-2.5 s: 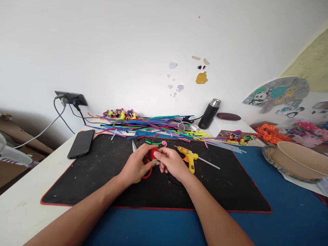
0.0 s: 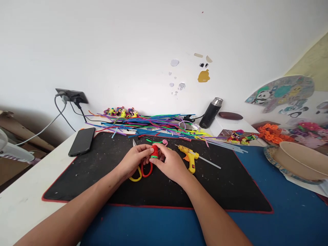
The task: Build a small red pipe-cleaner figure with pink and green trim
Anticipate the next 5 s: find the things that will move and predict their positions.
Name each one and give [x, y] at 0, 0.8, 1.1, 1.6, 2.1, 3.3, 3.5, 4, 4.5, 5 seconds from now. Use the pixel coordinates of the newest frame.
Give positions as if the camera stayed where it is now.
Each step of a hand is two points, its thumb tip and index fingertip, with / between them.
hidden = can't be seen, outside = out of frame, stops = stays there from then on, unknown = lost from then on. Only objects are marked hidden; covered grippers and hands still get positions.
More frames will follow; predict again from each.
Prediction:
left hand: [157, 149]/[154, 153] [160, 163]/[160, 143] [157, 156]/[159, 145] [155, 161]/[160, 145] [156, 161]/[160, 144] [158, 158]/[160, 143] [159, 158]/[159, 142] [159, 159]/[160, 143] [157, 159]/[157, 149] [158, 160]/[157, 150]
right hand: [152, 160]/[151, 145] [154, 159]/[153, 146] [151, 159]/[151, 149] [153, 159]/[152, 150] [155, 159]/[153, 153] [156, 148]/[152, 149] [157, 147]/[154, 151] [156, 147]/[156, 153] [155, 148]/[156, 155] [155, 149]/[156, 158]

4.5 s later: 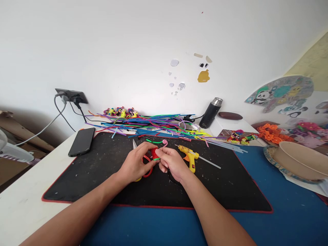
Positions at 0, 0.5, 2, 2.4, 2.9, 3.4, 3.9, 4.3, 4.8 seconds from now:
red pipe-cleaner coil with green trim: [155, 154] [155, 155] [155, 152] [155, 151] [147, 162] [146, 163] [146, 164] [154, 151] [152, 148]
left hand: [157, 159]/[157, 149] [158, 160]/[157, 150] [158, 154]/[155, 147] [144, 144]/[151, 141] [147, 140]/[156, 141] [146, 141]/[155, 138] [148, 142]/[155, 138] [148, 144]/[153, 138] [154, 147]/[154, 148]
right hand: [155, 149]/[156, 155] [155, 149]/[156, 158] [159, 145]/[158, 157] [160, 143]/[160, 159] [147, 155]/[152, 169] [145, 154]/[150, 169] [145, 154]/[149, 169] [158, 144]/[157, 157] [157, 144]/[157, 159]

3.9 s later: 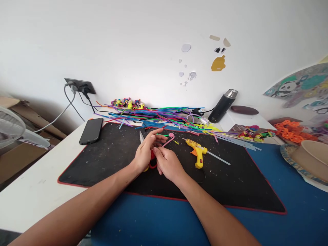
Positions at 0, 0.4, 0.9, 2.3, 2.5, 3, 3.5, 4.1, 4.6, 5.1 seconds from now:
red pipe-cleaner coil with green trim: [153, 155] [162, 143] [160, 140] [158, 140] [158, 141] [158, 138] [159, 140] [162, 143] [161, 144] [159, 142]
left hand: [155, 134]/[163, 130] [156, 136]/[160, 130] [162, 139]/[161, 140] [155, 136]/[160, 133] [156, 136]/[161, 133] [157, 137]/[159, 132] [158, 138]/[160, 131] [162, 141]/[163, 133] [161, 141]/[161, 133] [160, 140]/[159, 132]
right hand: [152, 146]/[156, 160] [166, 136]/[164, 150] [165, 137]/[164, 151] [163, 139]/[164, 154] [161, 141]/[163, 154] [163, 139]/[162, 148] [162, 142]/[161, 135] [165, 139]/[163, 134] [164, 142]/[159, 138] [162, 143]/[159, 135]

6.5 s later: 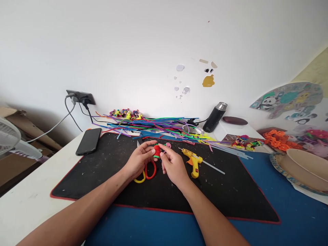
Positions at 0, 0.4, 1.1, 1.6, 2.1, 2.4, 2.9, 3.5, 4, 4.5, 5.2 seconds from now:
red pipe-cleaner coil with green trim: [157, 152] [156, 152] [162, 159] [162, 165] stops
left hand: [157, 150]/[157, 142] [157, 150]/[157, 142] [165, 159]/[165, 155] [162, 164]/[166, 161] [165, 169]/[168, 159] [165, 171]/[167, 163] [165, 172]/[168, 160] [164, 171]/[167, 162] [155, 141]/[152, 131] [165, 131]/[166, 131] [171, 134]/[169, 137]
right hand: [161, 153]/[158, 144] [161, 155]/[156, 145] [178, 140]/[172, 139] [177, 140]/[172, 138] [178, 139]/[173, 138] [176, 140]/[170, 139] [174, 142]/[168, 140] [169, 145]/[163, 143] [168, 146]/[161, 143] [160, 154]/[154, 150] [152, 160]/[150, 159]

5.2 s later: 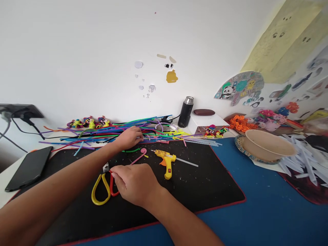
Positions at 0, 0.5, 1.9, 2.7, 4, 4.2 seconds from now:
left hand: [143, 138]/[143, 140] [145, 135]/[148, 134] [140, 130]/[141, 129] [110, 144]/[110, 146] [143, 132]/[144, 133] [146, 131]/[146, 131]
right hand: [113, 175]/[112, 173] [113, 177]/[113, 176] [111, 181]/[114, 181] [114, 181]/[111, 181] [110, 185]/[115, 186] [110, 185]/[115, 186]

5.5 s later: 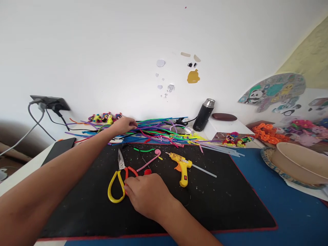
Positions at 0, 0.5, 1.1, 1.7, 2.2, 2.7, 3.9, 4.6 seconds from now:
red pipe cleaner: hidden hidden hidden hidden hidden hidden [117, 119] [136, 142]
left hand: [136, 127]/[136, 127] [139, 130]/[141, 132] [143, 133]/[143, 135] [133, 125]/[136, 120] [145, 140]/[146, 141] [135, 125]/[136, 124] [124, 116]/[124, 118] [143, 146]/[146, 149]
right hand: [126, 188]/[130, 188] [127, 184]/[127, 187] [154, 149]/[150, 152] [145, 159]/[141, 161] [137, 169]/[130, 172] [133, 175]/[130, 180] [133, 176]/[132, 183] [144, 158]/[143, 166]

